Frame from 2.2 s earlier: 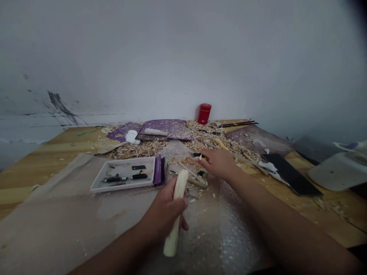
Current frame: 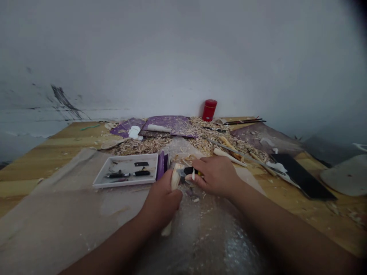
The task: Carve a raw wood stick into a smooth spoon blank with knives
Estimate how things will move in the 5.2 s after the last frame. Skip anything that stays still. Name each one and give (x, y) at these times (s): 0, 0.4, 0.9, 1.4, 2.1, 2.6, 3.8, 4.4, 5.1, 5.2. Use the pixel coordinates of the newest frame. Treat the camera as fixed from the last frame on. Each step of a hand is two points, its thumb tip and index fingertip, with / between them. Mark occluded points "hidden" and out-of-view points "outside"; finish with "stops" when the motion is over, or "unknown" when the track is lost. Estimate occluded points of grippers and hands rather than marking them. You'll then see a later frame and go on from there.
black and yellow utility knife: (193, 171) (192, 169) (201, 156) (191, 171) (192, 163) (197, 163) (190, 172) (192, 167) (201, 158) (201, 159)
left hand: (176, 193)/(181, 183) (177, 195)/(180, 187) (179, 196)/(180, 190) (181, 179)/(181, 187) (180, 178)/(181, 186) (179, 176)/(183, 180) (183, 179)/(182, 182) (184, 183)/(182, 184) (177, 174)/(184, 184) (174, 172)/(185, 186)
right hand: (189, 176)/(196, 170) (187, 175)/(195, 168) (199, 154)/(206, 155) (187, 175)/(194, 170) (195, 162)/(201, 160) (191, 168)/(196, 165) (185, 179)/(192, 172) (188, 171)/(194, 167) (196, 161)/(203, 162) (194, 163)/(201, 164)

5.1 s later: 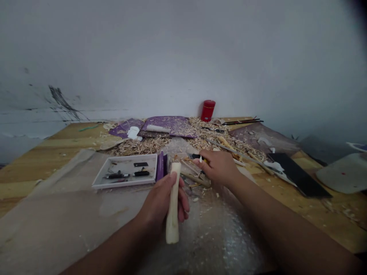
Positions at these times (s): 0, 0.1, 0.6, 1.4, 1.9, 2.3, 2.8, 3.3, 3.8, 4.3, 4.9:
pale peeled wood stick: (174, 202) (173, 201) (167, 195) (172, 208) (166, 198) (167, 202) (169, 200) (168, 195) (165, 196) (168, 200) (170, 197)
black and yellow utility knife: (200, 157) (200, 159) (185, 182) (204, 149) (183, 187) (184, 179) (189, 165) (190, 171) (182, 188) (185, 172) (199, 154)
left hand: (177, 174)/(183, 184) (173, 171)/(184, 186) (164, 165)/(174, 181) (170, 171)/(181, 194) (162, 165)/(172, 184) (165, 168)/(171, 183) (171, 170)/(177, 189) (168, 164)/(177, 180) (163, 165)/(171, 182) (168, 168)/(176, 186) (170, 169)/(176, 183)
right hand: (195, 161)/(202, 162) (193, 163)/(200, 164) (181, 189)/(187, 181) (199, 152)/(206, 156) (179, 194)/(185, 187) (180, 185)/(188, 179) (188, 164)/(195, 162) (184, 177)/(191, 175) (176, 195)/(185, 188) (181, 177)/(188, 172) (197, 155)/(202, 158)

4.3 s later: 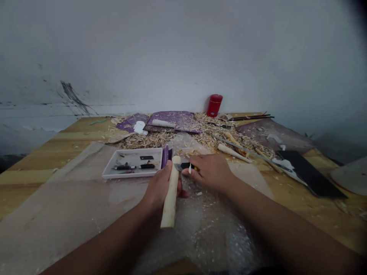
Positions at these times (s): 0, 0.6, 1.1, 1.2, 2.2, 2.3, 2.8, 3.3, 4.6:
pale peeled wood stick: (172, 192) (174, 189) (168, 183) (167, 183) (172, 190) (178, 206) (168, 185) stops
black and yellow utility knife: (190, 166) (204, 149) (185, 184) (184, 185) (190, 164) (205, 147) (193, 167) (184, 189) (187, 178)
left hand: (173, 161)/(180, 178) (174, 162)/(181, 176) (165, 156)/(176, 167) (164, 156)/(175, 167) (173, 162)/(179, 175) (177, 164)/(184, 179) (166, 156)/(177, 169) (165, 155)/(174, 171) (164, 156)/(177, 172)
right hand: (185, 171)/(193, 166) (201, 150)/(207, 153) (181, 192)/(184, 183) (180, 193)/(184, 184) (187, 168)/(192, 163) (195, 156)/(202, 155) (187, 172)/(195, 171) (180, 197)/(185, 187) (181, 186)/(187, 180)

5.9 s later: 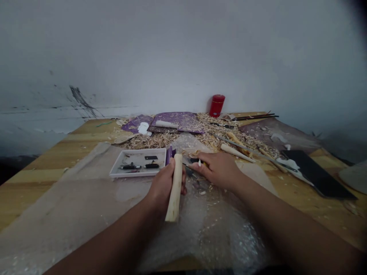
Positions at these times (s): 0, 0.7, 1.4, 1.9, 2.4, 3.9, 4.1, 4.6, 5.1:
pale peeled wood stick: (176, 188) (172, 188) (175, 192) (173, 195) (176, 193) (172, 184) (170, 183) (177, 196) (172, 188)
black and yellow utility knife: (199, 160) (188, 175) (195, 163) (216, 141) (197, 164) (193, 174) (187, 183) (198, 161) (189, 183)
left hand: (173, 157)/(185, 172) (168, 158)/(179, 172) (175, 162)/(184, 175) (180, 163)/(187, 179) (178, 161)/(185, 176) (171, 154)/(181, 167) (167, 154)/(177, 167) (171, 157)/(182, 174) (169, 157)/(178, 173)
right hand: (194, 165)/(199, 164) (185, 180)/(192, 176) (190, 167)/(196, 163) (209, 145)/(214, 149) (192, 169)/(197, 165) (188, 181)/(193, 176) (182, 190)/(188, 182) (192, 167)/(199, 165) (182, 192)/(188, 182)

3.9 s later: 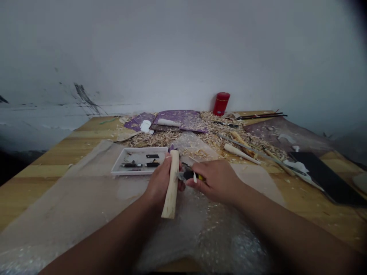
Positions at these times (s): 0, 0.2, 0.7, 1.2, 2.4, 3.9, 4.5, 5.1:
pale peeled wood stick: (172, 184) (170, 183) (176, 197) (171, 189) (171, 193) stops
black and yellow utility knife: (194, 175) (188, 184) (199, 161) (189, 184) (190, 180) (196, 169) (190, 178) (187, 183)
right hand: (188, 183)/(194, 177) (182, 192)/(189, 183) (193, 167)/(201, 166) (182, 194)/(188, 183) (185, 187)/(189, 179) (191, 174)/(199, 172) (186, 182)/(193, 176) (183, 189)/(188, 181)

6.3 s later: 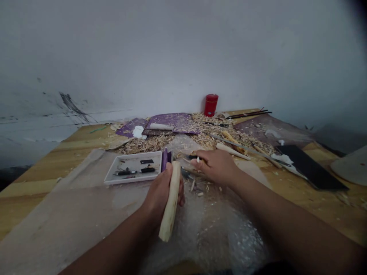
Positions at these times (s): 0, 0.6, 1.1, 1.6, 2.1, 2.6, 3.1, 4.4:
pale peeled wood stick: (172, 201) (171, 208) (168, 211) (171, 207) (171, 199) (174, 165) (183, 157) (192, 173)
black and yellow utility knife: (197, 157) (191, 167) (205, 142) (189, 172) (200, 153) (212, 159) (208, 154) (208, 154)
left hand: (173, 165)/(180, 183) (187, 187)/(183, 183) (191, 194)/(185, 191) (187, 187)/(188, 181) (184, 174)/(181, 182) (178, 158)/(181, 158) (164, 146)/(166, 147) (183, 178)/(192, 177)
right hand: (193, 160)/(199, 161) (187, 171)/(192, 168) (204, 143)/(209, 146) (185, 177)/(192, 172) (196, 156)/(202, 157) (207, 163)/(208, 155) (204, 156)/(207, 155) (204, 156)/(198, 149)

